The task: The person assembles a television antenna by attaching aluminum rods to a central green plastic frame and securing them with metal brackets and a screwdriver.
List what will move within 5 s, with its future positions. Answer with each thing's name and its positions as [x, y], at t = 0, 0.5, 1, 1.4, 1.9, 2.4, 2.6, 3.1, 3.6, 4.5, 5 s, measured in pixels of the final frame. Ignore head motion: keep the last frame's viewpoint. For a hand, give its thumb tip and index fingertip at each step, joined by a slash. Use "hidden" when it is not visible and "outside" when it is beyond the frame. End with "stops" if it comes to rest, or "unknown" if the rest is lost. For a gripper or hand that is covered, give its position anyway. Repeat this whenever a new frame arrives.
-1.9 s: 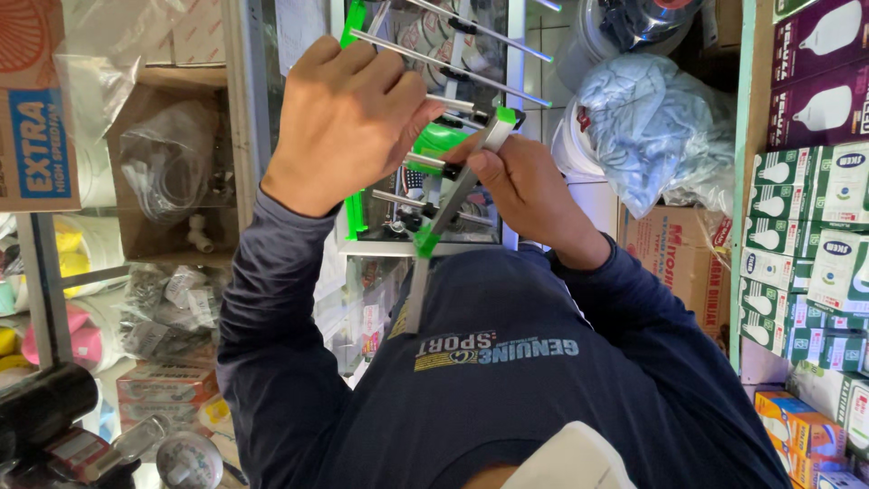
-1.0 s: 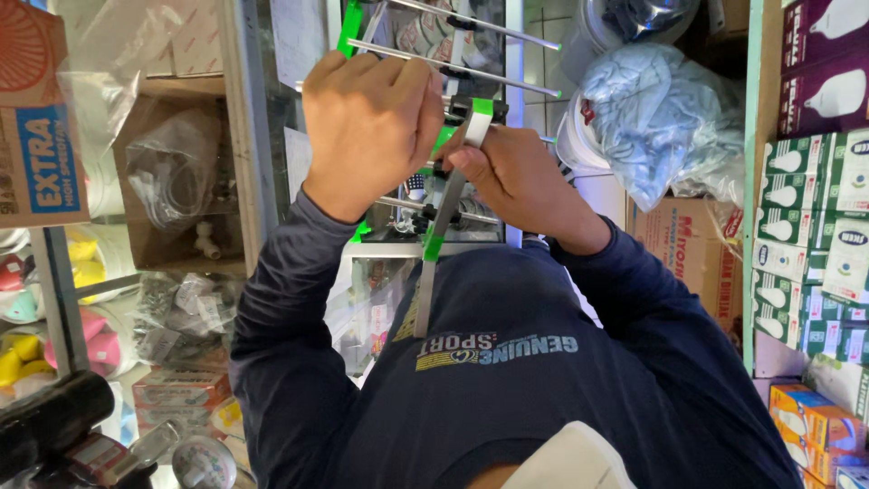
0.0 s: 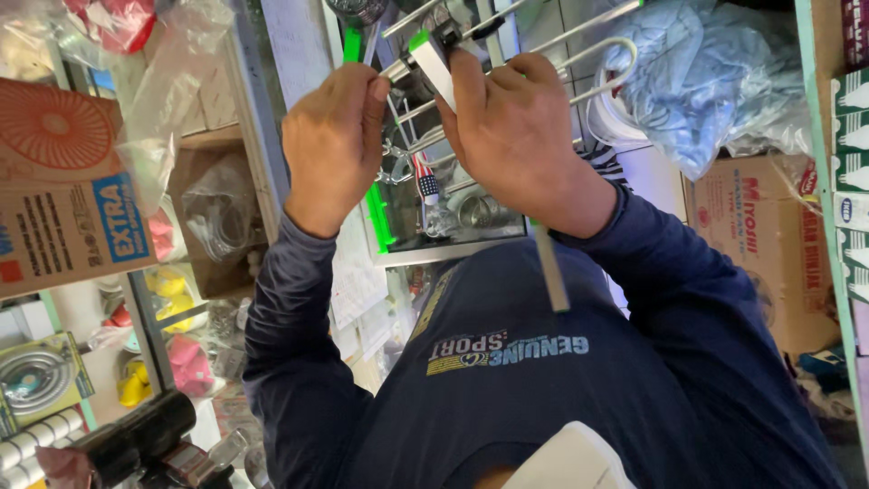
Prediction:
aluminum rod: [392, 72] [399, 73] [399, 87] [405, 86] [403, 93] [408, 96] [402, 91] [406, 92] [412, 92] [415, 92] [415, 85]
left hand: [381, 78]/[372, 87] [390, 80]/[380, 89] [397, 94]/[380, 112] [404, 94]/[387, 114] [401, 93]/[384, 120] [398, 94]/[389, 125] [403, 108]/[392, 111] [396, 95]/[383, 122] [400, 91]/[391, 118] [403, 88]/[394, 121] [412, 83]/[403, 106]
right hand: [445, 101]/[457, 65] [456, 88]/[473, 5] [449, 101]/[468, 19] [453, 101]/[468, 29] [447, 107]/[459, 28] [446, 111]/[464, 44] [452, 100]/[467, 30] [444, 107]/[457, 36] [450, 104]/[463, 37] [449, 103]/[471, 37] [456, 102]/[475, 36]

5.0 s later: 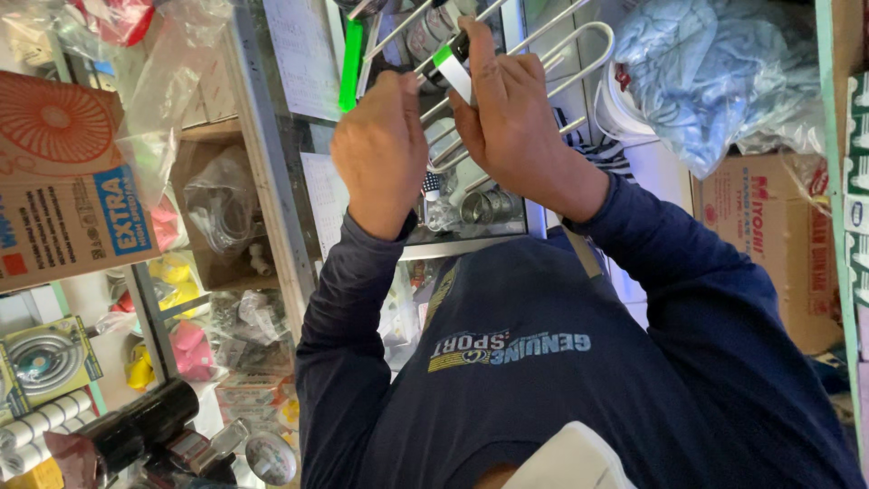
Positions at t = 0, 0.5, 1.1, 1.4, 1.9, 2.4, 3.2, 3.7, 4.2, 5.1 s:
TV antenna with green fittings: [456, 77] [452, 85] [450, 120] [443, 128] [469, 147] [458, 137] [448, 136] [423, 140] stops
aluminum rod: [418, 82] [404, 91] [397, 114] [390, 128] [394, 131] [392, 121] [370, 109] [361, 111] [353, 113] [352, 114]
screwdriver with American flag handle: [430, 179] [430, 179] [430, 179] [430, 179] [430, 179] [430, 179] [430, 179] [430, 179] [433, 149] [491, 124]
left hand: [415, 80]/[406, 103] [401, 99]/[387, 119] [392, 117]/[383, 132] [392, 131]/[381, 142] [394, 134]/[383, 146] [393, 124]/[379, 139] [363, 117]/[355, 128] [348, 115]/[340, 117] [349, 121]/[333, 136] [350, 119]/[332, 135]
right hand: [460, 98]/[477, 30] [450, 110]/[466, 29] [445, 144]/[465, 96] [443, 148]/[462, 82] [462, 114]/[461, 96] [455, 109]/[463, 88] [646, 43]/[646, 43] [479, 167]/[480, 159] [462, 183]/[454, 165] [576, 88]/[572, 46]

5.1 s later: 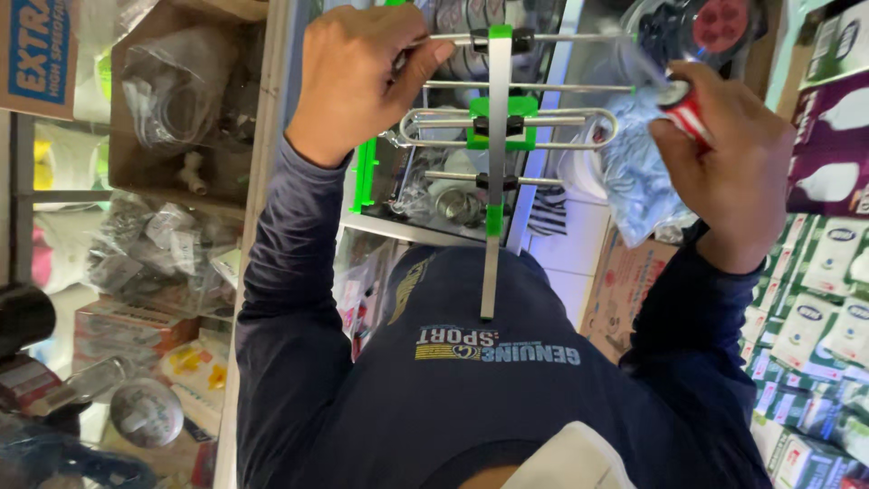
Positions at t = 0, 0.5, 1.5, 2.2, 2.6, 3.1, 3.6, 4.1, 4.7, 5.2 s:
TV antenna with green fittings: [498, 106] [507, 107] [505, 108] [504, 111] [506, 114] [507, 112] [499, 111] [503, 109] [515, 101] [512, 102]
aluminum rod: [445, 42] [458, 45] [464, 50] [465, 55] [469, 59] [471, 55] [459, 54] [459, 48] [470, 39] [477, 43]
screwdriver with American flag handle: [683, 109] [639, 87] [635, 92] [615, 121] [614, 125] [615, 123] [624, 174] hidden hidden hidden
left hand: [441, 47]/[409, 54] [454, 54]/[423, 48] [451, 55]/[425, 54] [455, 60]/[414, 73] [461, 64]/[420, 74] [464, 61]/[415, 74] [451, 58]/[406, 67] [447, 56]/[415, 58] [452, 49]/[427, 56] [466, 40]/[433, 45]
right hand: [657, 119]/[682, 80] [630, 110]/[644, 66] [624, 114]/[639, 73] [602, 138]/[620, 102] [600, 143]/[621, 110] [605, 139]/[627, 107] [614, 168]/[622, 157] [501, 156]/[507, 150] [495, 148]/[536, 87] [492, 133]/[536, 74]

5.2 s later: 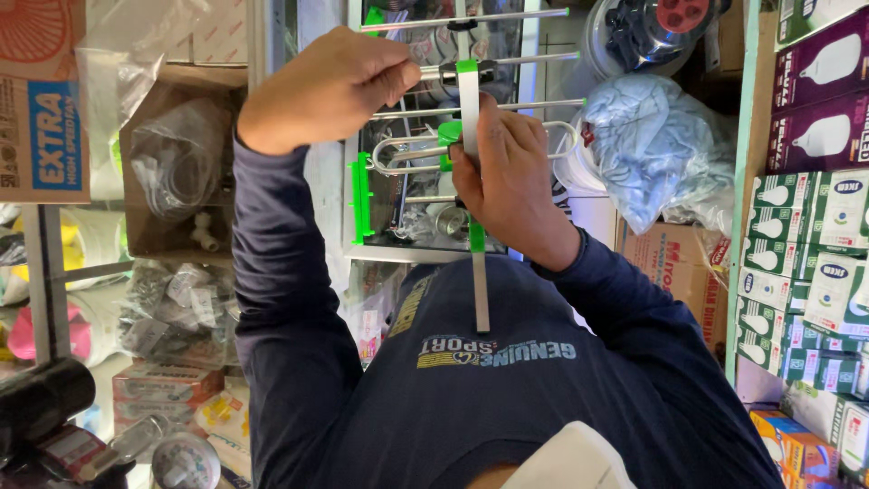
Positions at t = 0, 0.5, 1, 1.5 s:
TV antenna with green fittings: [470, 120] [471, 113] [476, 118] [496, 105]
left hand: [417, 73]/[390, 82] [407, 68]/[388, 90] [419, 39]/[395, 80] [408, 73]/[390, 57]
right hand: [459, 151]/[486, 92] [460, 143]/[485, 85] [463, 148]/[489, 92] [480, 127]/[512, 67]

